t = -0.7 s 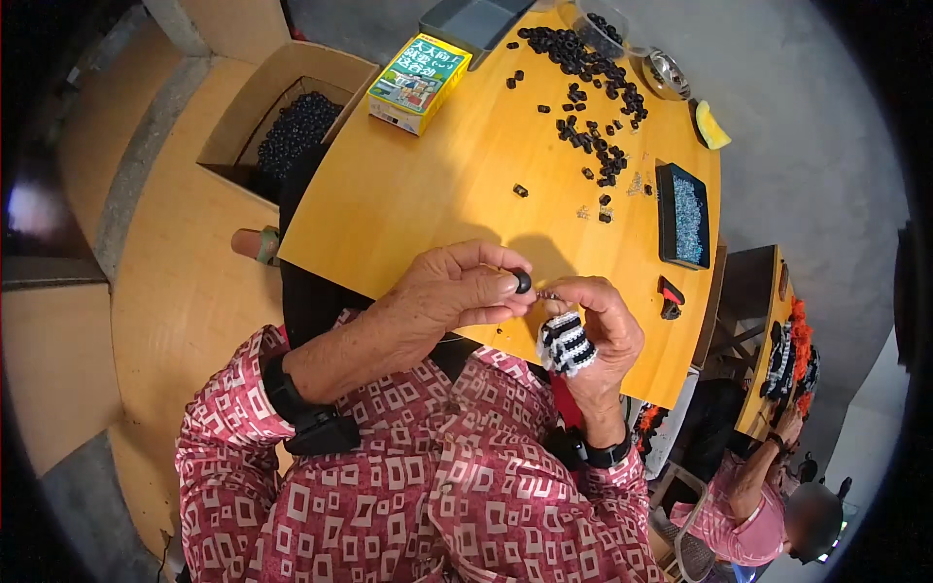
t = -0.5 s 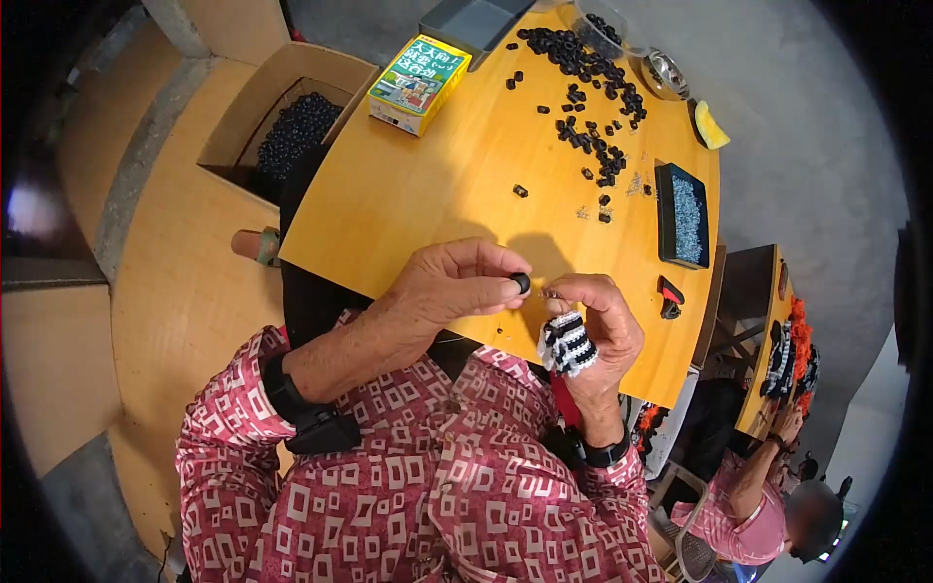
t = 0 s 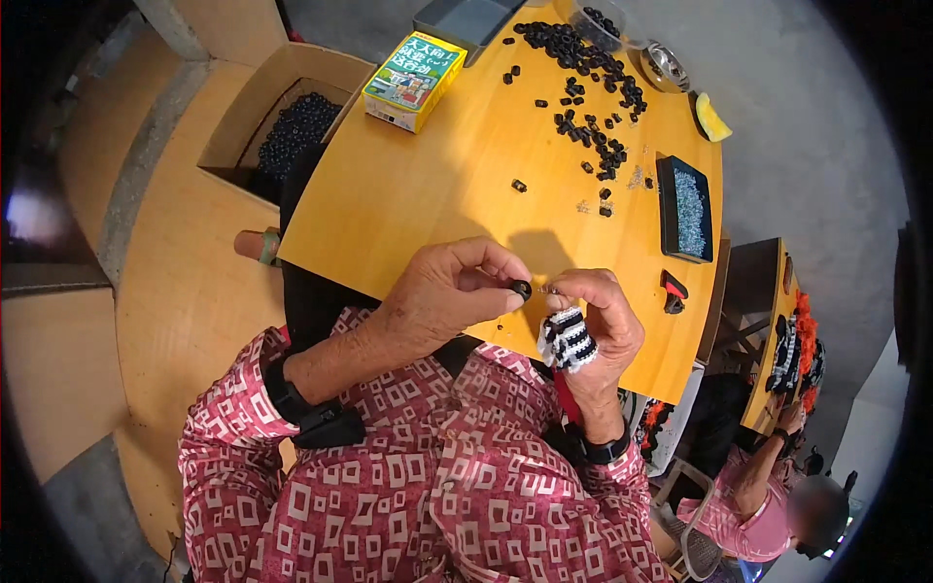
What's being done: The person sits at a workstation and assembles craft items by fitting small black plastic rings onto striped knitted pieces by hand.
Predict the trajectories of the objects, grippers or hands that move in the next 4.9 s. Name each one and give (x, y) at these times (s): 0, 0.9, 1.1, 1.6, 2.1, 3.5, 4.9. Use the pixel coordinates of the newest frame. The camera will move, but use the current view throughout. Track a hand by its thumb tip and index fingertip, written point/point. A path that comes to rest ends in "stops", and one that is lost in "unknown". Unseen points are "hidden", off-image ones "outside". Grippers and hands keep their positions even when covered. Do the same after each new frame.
black plastic cap: (520, 290) (519, 290) (520, 288) (505, 272) (491, 251) (513, 249) (521, 268)
black plastic ring insert: (519, 185) (519, 185) (519, 185) (519, 185) hidden hidden (550, 284)
left hand: (512, 302)/(519, 277) (510, 301)/(522, 281) (512, 297)/(520, 275) (501, 281)/(507, 265) (488, 258)/(491, 243) (503, 251)/(509, 234) (512, 268)/(523, 261)
right hand: (548, 300)/(560, 287) (526, 311)/(536, 295) (526, 314)/(543, 286) (537, 286)/(546, 250) (526, 196)/(523, 173) (538, 302)/(535, 272) (542, 301)/(560, 283)

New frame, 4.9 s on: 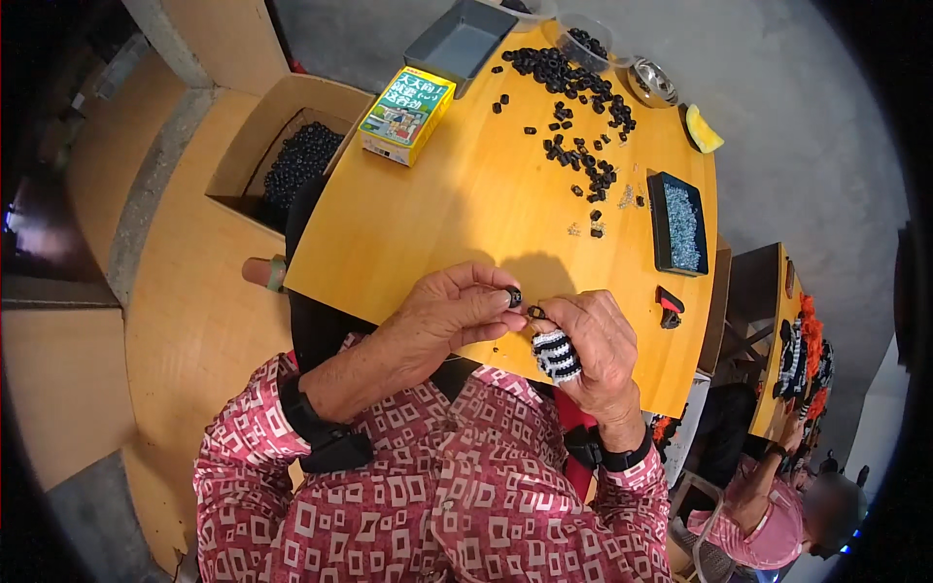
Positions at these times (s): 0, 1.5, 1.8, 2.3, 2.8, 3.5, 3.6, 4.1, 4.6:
black plastic cap: (512, 296) (516, 312) (514, 311) (510, 315) (514, 305) (520, 299) (520, 298) (524, 293) hidden
black plastic ring insert: (536, 312) (531, 314) (526, 315) (517, 319) (518, 309) hidden hidden hidden hidden
left hand: (502, 297)/(514, 289) (509, 314)/(518, 302) (509, 314)/(516, 302) (506, 318)/(512, 304) (507, 309)/(513, 297) (518, 306)/(522, 303) (517, 304)/(521, 305) (516, 289)/(517, 302) (519, 295)/(524, 298)
right hand: (533, 327)/(548, 309) (535, 339)/(544, 305) (538, 341)/(542, 307) (526, 341)/(528, 307) (517, 327)/(529, 291) (517, 317)/(533, 285) (516, 318)/(533, 288) (514, 310)/(537, 283) (516, 315)/(533, 279)

